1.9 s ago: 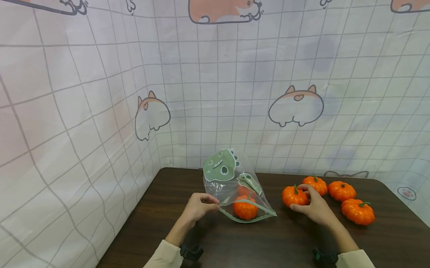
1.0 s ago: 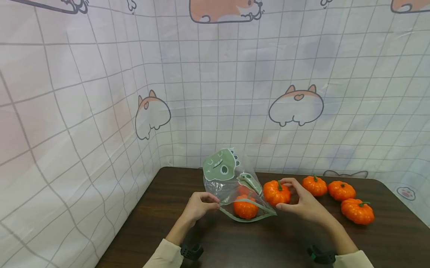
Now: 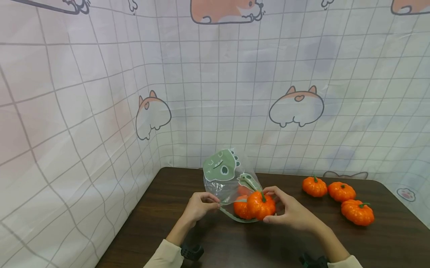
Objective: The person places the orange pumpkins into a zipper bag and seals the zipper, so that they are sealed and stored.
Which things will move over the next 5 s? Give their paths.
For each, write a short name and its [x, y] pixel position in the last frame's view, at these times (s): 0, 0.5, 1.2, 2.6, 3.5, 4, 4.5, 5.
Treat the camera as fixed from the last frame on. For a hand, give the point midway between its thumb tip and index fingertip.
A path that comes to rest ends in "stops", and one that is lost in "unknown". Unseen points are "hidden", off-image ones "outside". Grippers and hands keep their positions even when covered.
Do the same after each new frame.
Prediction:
clear zipper bag with green dinosaur print: [235, 185] [235, 186] [235, 185] [232, 184] [232, 184] [230, 184] [227, 184] [226, 184]
small orange pumpkin: [261, 206] [252, 218] [259, 227] [250, 219] [253, 220] [250, 214] [249, 209] [246, 208]
left hand: [219, 201] [219, 201] [219, 201] [220, 203] [222, 203] [225, 203] [227, 204] [228, 205]
right hand: [260, 202] [251, 213] [257, 221] [249, 214] [251, 216] [248, 210] [247, 206] [245, 204]

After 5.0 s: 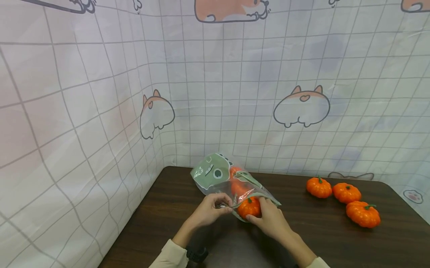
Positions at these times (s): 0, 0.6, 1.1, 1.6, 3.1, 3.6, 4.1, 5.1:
right hand: [249, 205] [248, 204] [249, 208] [258, 204] [364, 191] [359, 202] [357, 206] [358, 205]

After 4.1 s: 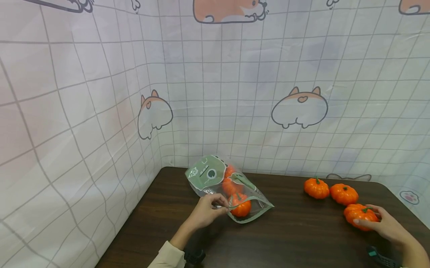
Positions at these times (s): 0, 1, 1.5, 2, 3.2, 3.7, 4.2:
small orange pumpkin: [361, 217] [359, 214] [347, 206] [334, 203] [299, 202] [282, 211] [270, 216]
right hand: [355, 207] [355, 207] [344, 200] [331, 198] [296, 197] [280, 206] [268, 210]

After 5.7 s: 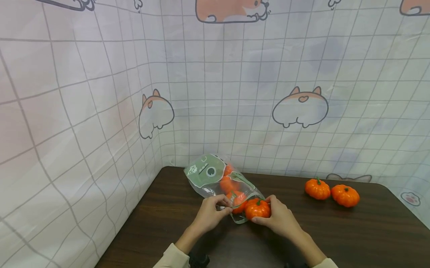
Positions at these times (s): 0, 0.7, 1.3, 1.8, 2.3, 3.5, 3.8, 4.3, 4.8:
clear zipper bag with green dinosaur print: [223, 184] [221, 184] [221, 185] [217, 185] [216, 186] [212, 186] stops
small orange pumpkin: [258, 210] [256, 212] [255, 210] [250, 212] [253, 208] [251, 203] [250, 201] [247, 196] [247, 194]
right hand: [256, 208] [255, 209] [254, 208] [250, 210] [255, 206] [253, 203] [251, 203] [250, 201] [249, 199]

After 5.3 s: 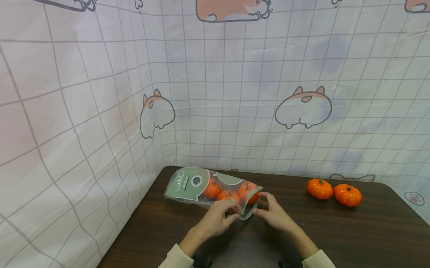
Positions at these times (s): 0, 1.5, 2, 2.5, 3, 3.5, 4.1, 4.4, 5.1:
small orange pumpkin: [320, 189] [320, 189] [320, 189] [320, 189] [320, 189] [319, 189] [313, 190] [312, 191] [312, 197]
left hand: [239, 212] [234, 208] [231, 208] stops
right hand: [254, 198] [273, 191] [296, 183] [324, 183] [322, 180] [316, 182] [311, 187] [310, 189] [308, 195]

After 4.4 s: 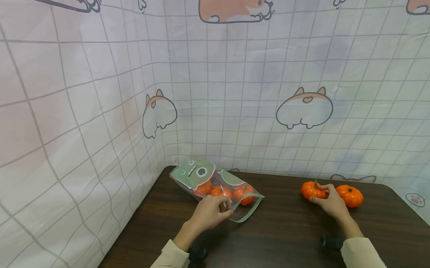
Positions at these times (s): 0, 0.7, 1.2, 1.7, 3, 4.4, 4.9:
small orange pumpkin: [313, 191] [312, 197] [309, 201] [302, 197] [270, 204] [257, 210] [252, 209]
right hand: [311, 189] [309, 195] [306, 198] [299, 194] [271, 201] [257, 207] [252, 205]

